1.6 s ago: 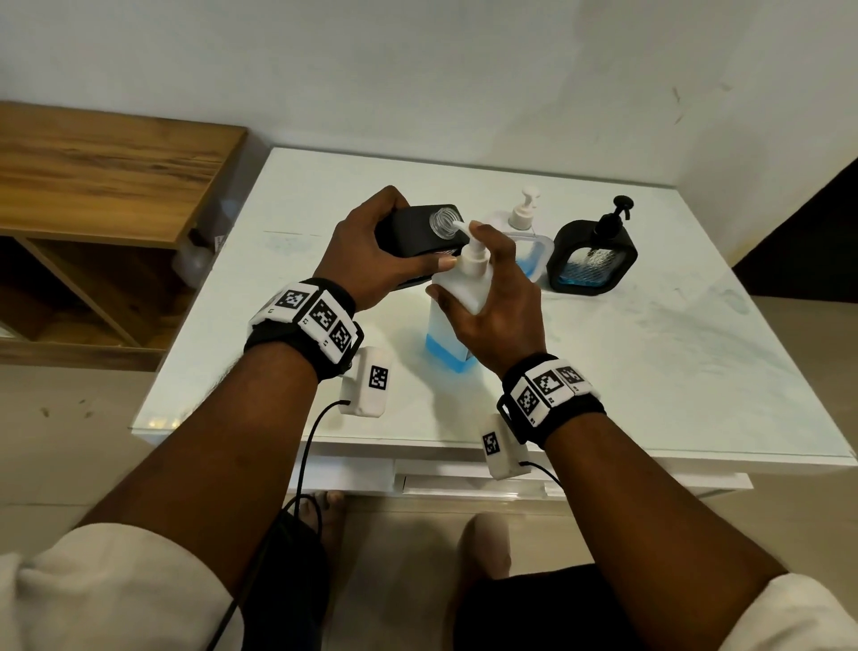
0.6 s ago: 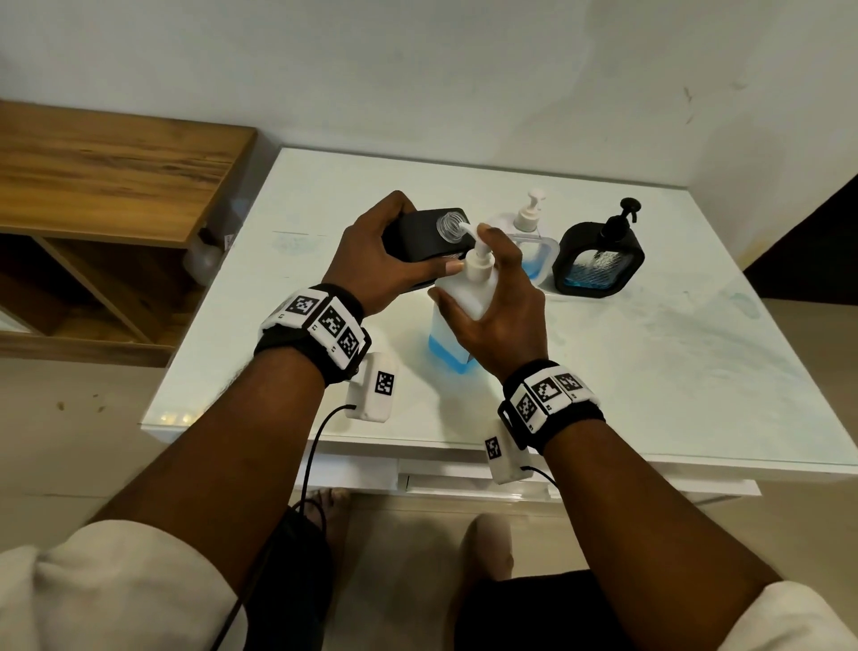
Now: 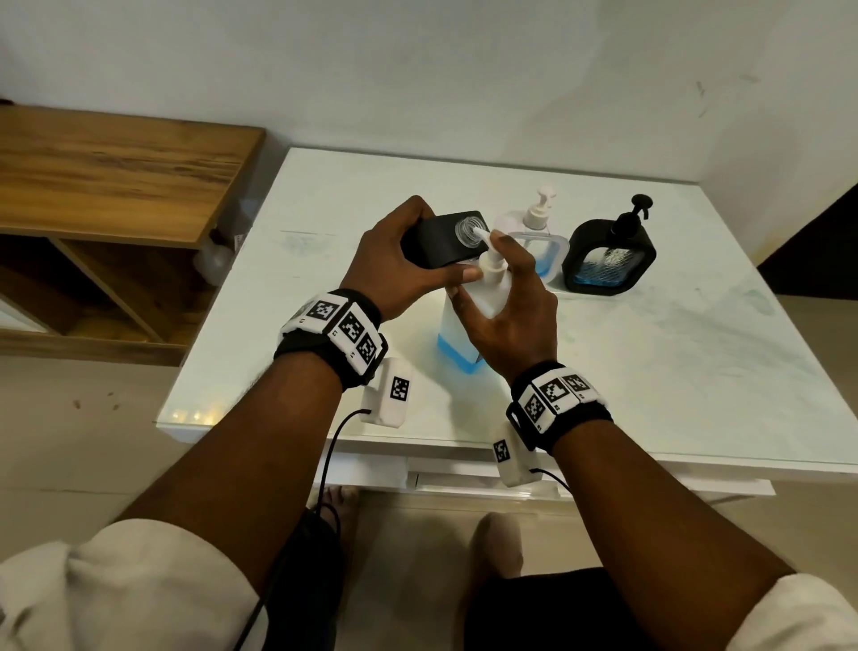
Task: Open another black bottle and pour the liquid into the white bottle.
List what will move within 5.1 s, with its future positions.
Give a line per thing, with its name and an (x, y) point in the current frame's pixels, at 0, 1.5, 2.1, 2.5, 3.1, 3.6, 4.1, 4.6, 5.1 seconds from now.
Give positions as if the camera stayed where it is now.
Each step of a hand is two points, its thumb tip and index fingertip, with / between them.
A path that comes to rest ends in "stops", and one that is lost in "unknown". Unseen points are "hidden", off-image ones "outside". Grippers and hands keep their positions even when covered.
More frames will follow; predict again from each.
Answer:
black square dispenser bottle: (441, 244) (437, 242) (437, 243) (436, 242) (437, 242) (436, 240) (437, 241) (431, 240) (425, 276)
left hand: (482, 268)/(429, 246) (474, 264)/(424, 243) (475, 266)/(423, 244) (474, 267)/(422, 244) (474, 264)/(422, 243) (475, 263)/(423, 242) (474, 265)/(422, 244) (466, 256)/(418, 240) (445, 276)/(419, 258)
right hand: (457, 284)/(501, 233) (448, 283)/(492, 229) (445, 282)/(497, 225) (447, 283)/(489, 233) (445, 281)/(494, 227) (443, 281)/(494, 223) (448, 282)/(486, 232) (442, 288)/(495, 214) (469, 300)/(519, 213)

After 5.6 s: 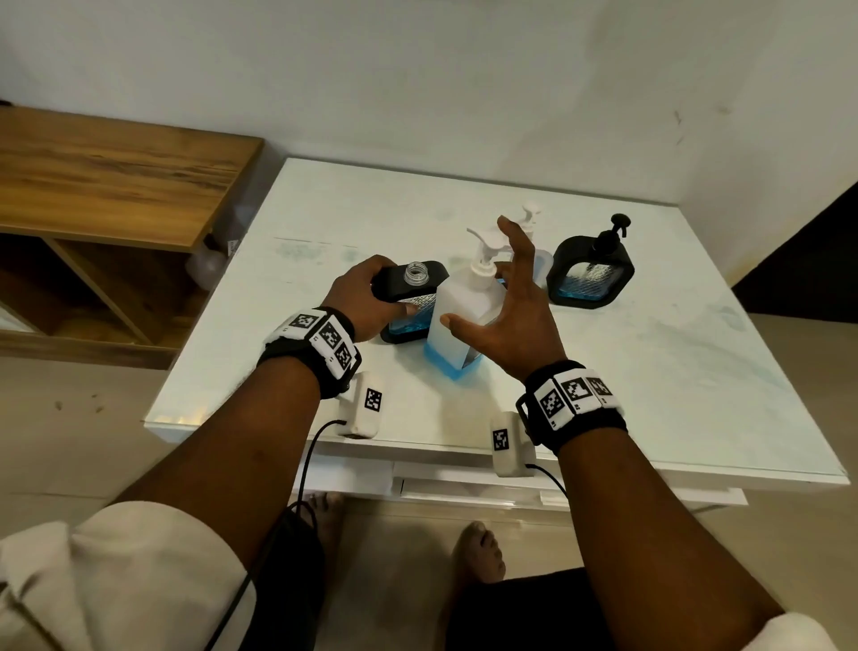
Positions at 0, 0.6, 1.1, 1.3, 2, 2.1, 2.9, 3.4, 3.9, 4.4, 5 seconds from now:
black square dispenser bottle: (409, 301) (416, 301) (448, 314) (456, 315) (461, 316) stops
tall white pump bottle with blue liquid: (464, 315) (491, 290) (618, 275) (651, 279) (661, 306) (663, 307) (647, 314) stops
black pump head: hidden hidden (527, 310) (527, 310) (527, 310) (527, 310) (527, 310) (527, 310) (527, 308) (549, 289) (562, 192)
left hand: (414, 308)/(399, 277) (412, 313)/(404, 277) (438, 324)/(438, 288) (445, 325)/(447, 289) (449, 325)/(451, 291) stops
right hand: (451, 321)/(503, 227) (473, 293)/(524, 250) (597, 262)/(653, 249) (630, 263)/(685, 255) (641, 289)/(694, 281) (641, 287)/(707, 278) (650, 251)/(714, 233) (526, 291)/(541, 281) (519, 290)/(553, 310) (542, 286)/(543, 307) (551, 198)/(562, 196)

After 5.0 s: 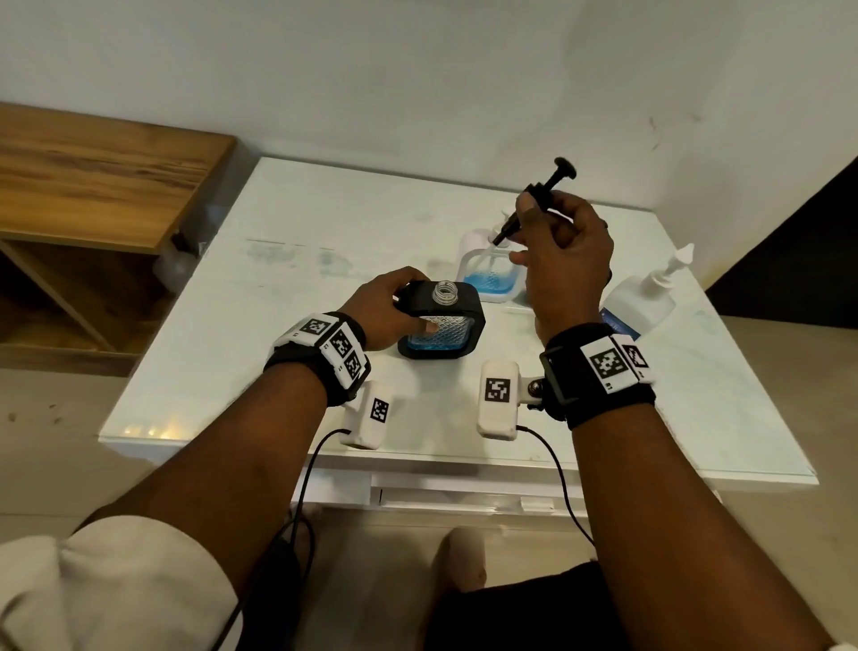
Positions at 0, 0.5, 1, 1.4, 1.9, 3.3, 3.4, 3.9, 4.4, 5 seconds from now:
black pump head: (539, 196) (472, 238) (446, 268) (449, 276) stops
right hand: (528, 202)/(539, 200) (462, 249)/(480, 237) (440, 286)/(449, 277) (437, 291)/(457, 269) (437, 289)/(453, 284) (431, 293)/(458, 279) (436, 288)/(459, 263) (436, 292)/(452, 272) (438, 286)/(451, 268) (439, 285)/(450, 282)

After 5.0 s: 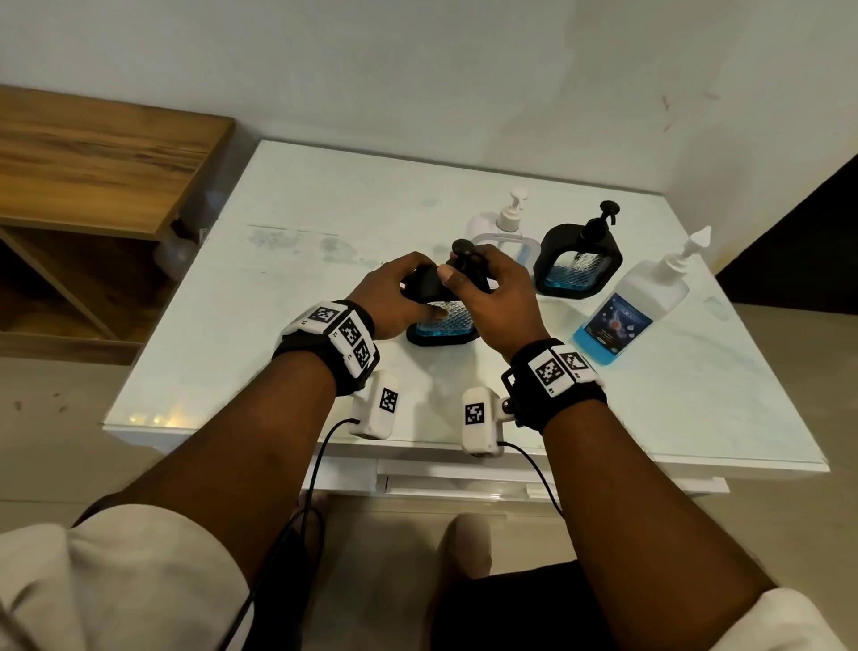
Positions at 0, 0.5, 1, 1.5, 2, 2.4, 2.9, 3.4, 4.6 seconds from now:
right hand: (446, 269)/(457, 266) (450, 268)/(457, 268) (454, 267)/(455, 264) (449, 274)/(451, 262) (438, 270)/(459, 271) (447, 271)/(458, 269) (455, 270)/(450, 263) (448, 264)/(456, 264) (488, 212)/(499, 230)

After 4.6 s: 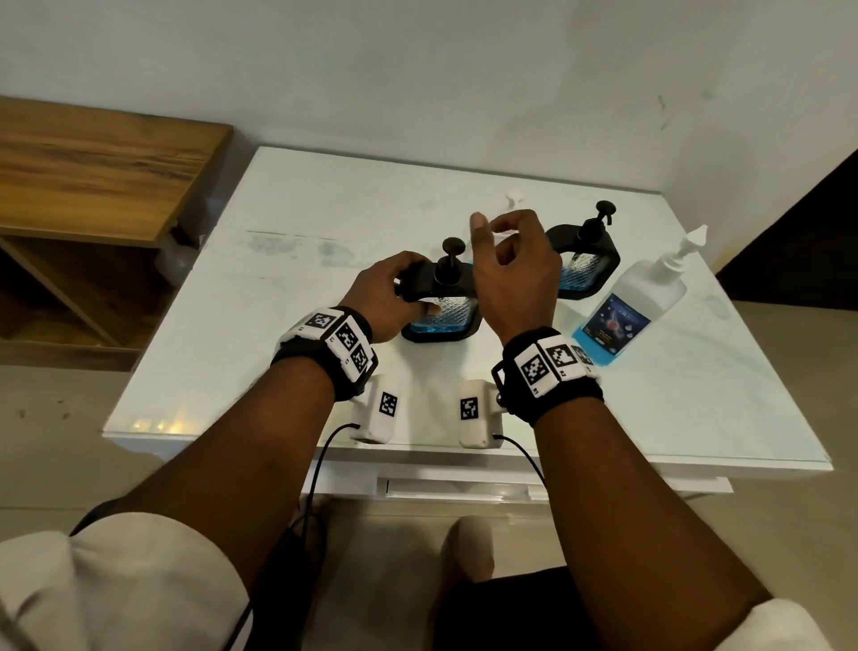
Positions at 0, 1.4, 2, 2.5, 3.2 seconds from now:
black square dispenser bottle: (440, 302) (399, 244) stops
tall white pump bottle with blue liquid: (630, 309) (630, 309) (630, 309) (630, 309) (654, 302)
black pump head: (449, 263) (401, 205) stops
left hand: (436, 308)/(428, 267) (377, 265)/(367, 229) (392, 271)/(357, 229) (439, 275)/(417, 265) (538, 321)/(524, 312)
right hand: (482, 216)/(494, 233) (407, 271)/(437, 237) (418, 276)/(448, 253) (507, 291)/(519, 300) (606, 309)/(658, 320)

